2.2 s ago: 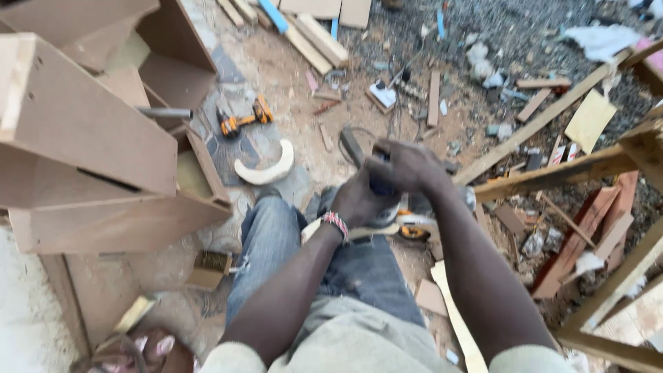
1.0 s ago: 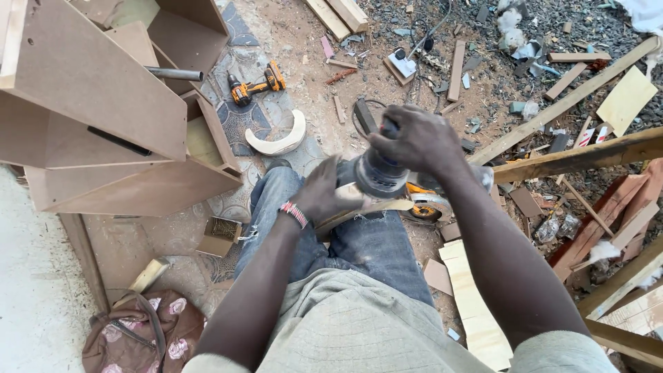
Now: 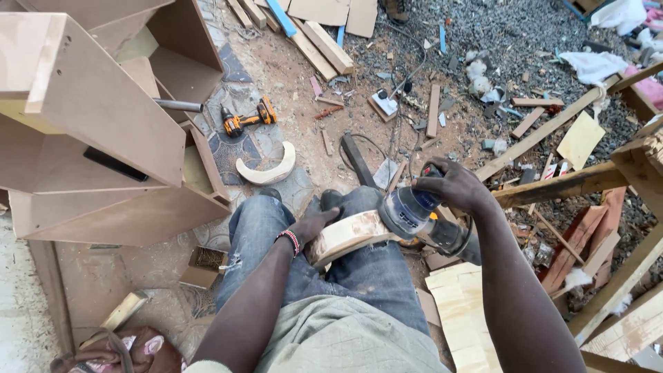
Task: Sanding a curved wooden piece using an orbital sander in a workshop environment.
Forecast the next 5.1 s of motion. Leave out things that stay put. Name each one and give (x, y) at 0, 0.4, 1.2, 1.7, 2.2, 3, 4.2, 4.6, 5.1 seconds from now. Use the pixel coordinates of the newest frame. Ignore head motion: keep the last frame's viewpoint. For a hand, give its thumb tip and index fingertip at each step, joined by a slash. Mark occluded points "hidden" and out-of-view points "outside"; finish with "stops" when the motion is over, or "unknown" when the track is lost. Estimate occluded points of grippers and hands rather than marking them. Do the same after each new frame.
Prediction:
blue and grey orbital sander: (411, 206) (409, 208) (387, 207) (373, 208) (380, 208) (400, 207) (385, 210) (372, 215) (391, 209)
curved wooden piece: (350, 234) (352, 239) (350, 234) (347, 234) (352, 239) (356, 237) (348, 240) (339, 242) (345, 233)
left hand: (337, 215)/(335, 215) (349, 222)/(345, 233) (337, 208)/(339, 221) (334, 212)/(335, 218) (332, 224)/(336, 225) (332, 225)/(337, 224) (329, 216)/(337, 223) (327, 218)/(333, 225) (329, 211)/(338, 221)
right hand: (416, 183)/(424, 181) (414, 159)/(418, 174) (376, 168)/(393, 182) (352, 178)/(383, 170) (368, 178)/(387, 161) (401, 174)/(409, 181) (377, 174)/(397, 167) (359, 192)/(373, 178) (390, 176)/(406, 170)

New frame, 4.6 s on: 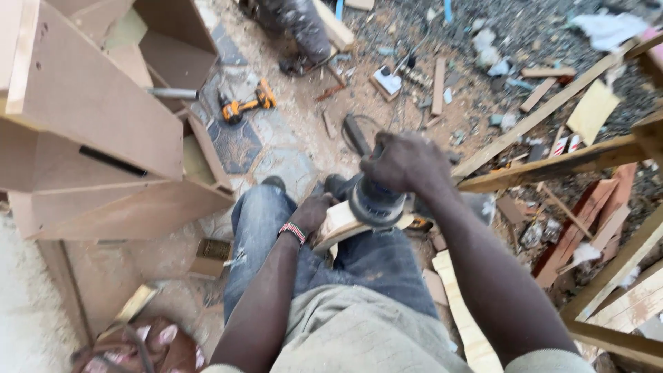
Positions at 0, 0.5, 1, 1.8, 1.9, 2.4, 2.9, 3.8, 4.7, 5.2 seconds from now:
blue and grey orbital sander: (379, 195) (399, 188) (388, 196) (396, 187) (394, 188) (387, 189) (374, 201) (409, 190) (390, 191) (376, 195)
curved wooden piece: (343, 222) (354, 213) (354, 216) (358, 217) (357, 218) (355, 219) (350, 225) (364, 217) (386, 237) (386, 237)
left hand: (330, 198)/(336, 205) (333, 190)/(341, 201) (331, 190)/(340, 204) (329, 193)/(337, 205) (328, 197)/(337, 204) (333, 192)/(342, 199) (332, 195)/(343, 198) (336, 198)/(345, 201) (368, 193)/(359, 169) (390, 198)/(368, 171)
right hand: (367, 171)/(380, 155) (398, 154)/(414, 146) (378, 161)/(396, 154) (398, 149)/(407, 148) (396, 147)/(405, 153) (382, 154)/(399, 146) (360, 168)/(378, 148) (405, 154)/(425, 155) (384, 155)/(403, 149) (358, 165)/(375, 148)

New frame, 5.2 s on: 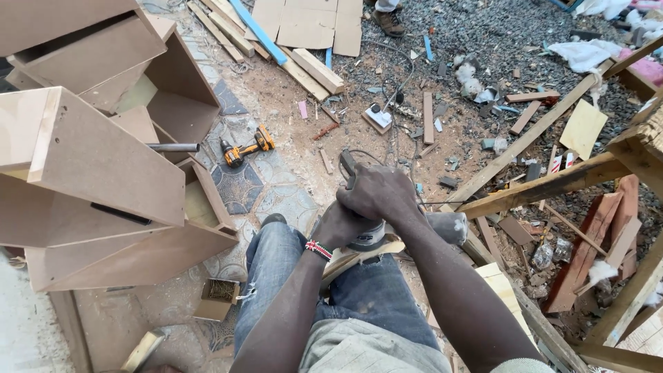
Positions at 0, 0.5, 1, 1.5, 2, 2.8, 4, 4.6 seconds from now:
blue and grey orbital sander: (366, 225) (365, 223) (364, 231) (350, 235) (379, 223) (365, 225) (349, 249) (373, 240)
left hand: (380, 227)/(359, 202) (382, 224)/(361, 201) (380, 231)/(360, 204) (371, 237)/(351, 211) (399, 229)/(379, 202) (378, 226)/(357, 206) (378, 240)/(354, 214) (390, 242)/(367, 214)
right hand: (343, 198)/(360, 180) (341, 189)/(361, 181) (337, 210)/(356, 186) (319, 212)/(334, 192) (359, 196)/(379, 186) (339, 197)/(358, 183) (314, 235)/(325, 207) (351, 218)/(367, 202)

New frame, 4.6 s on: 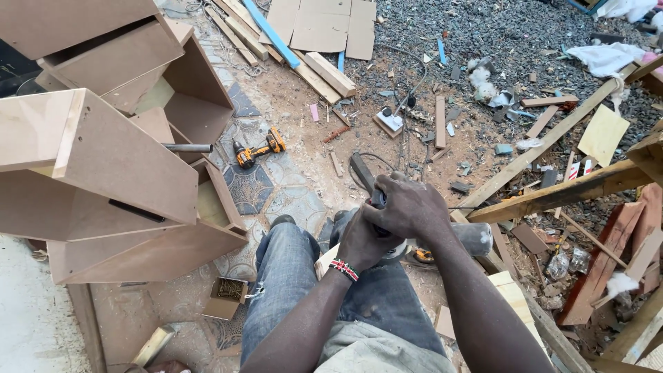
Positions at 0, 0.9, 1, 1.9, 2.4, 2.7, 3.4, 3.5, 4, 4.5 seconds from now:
blue and grey orbital sander: (387, 234) (378, 221) (374, 222) (360, 230) (351, 243) (359, 247) (382, 228) (389, 230) (390, 224) (367, 226)
left hand: (403, 237)/(381, 209) (392, 220)/(373, 203) (386, 219)/(367, 204) (370, 221)/(354, 212) (357, 232)/(350, 229) (365, 228)/(359, 231) (403, 231)/(382, 214) (403, 238)/(395, 228) (405, 230)/(387, 208) (379, 229)/(363, 204)
right hand: (367, 211)/(382, 197) (353, 195)/(369, 186) (349, 198)/(365, 187) (326, 210)/(343, 195) (314, 230)/(331, 212) (323, 233)/(341, 215) (356, 218)/(381, 206) (368, 213)/(386, 188) (375, 198)/(388, 189) (339, 202)/(356, 181)

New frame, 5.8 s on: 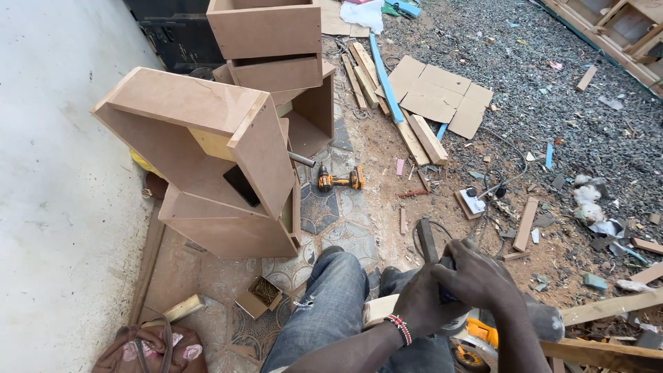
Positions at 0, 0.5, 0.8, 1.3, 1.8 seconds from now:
blue and grey orbital sander: (449, 297) (453, 294) (446, 291) (417, 296) (414, 304)
left hand: (469, 308)/(449, 276) (471, 300)/(456, 269) (462, 299)/(447, 269) (430, 295)/(416, 278) (433, 307)/(418, 284)
right hand: (436, 265)/(449, 267) (446, 257)/(457, 253) (432, 254)/(448, 251) (394, 258)/(414, 248) (388, 268)/(409, 260)

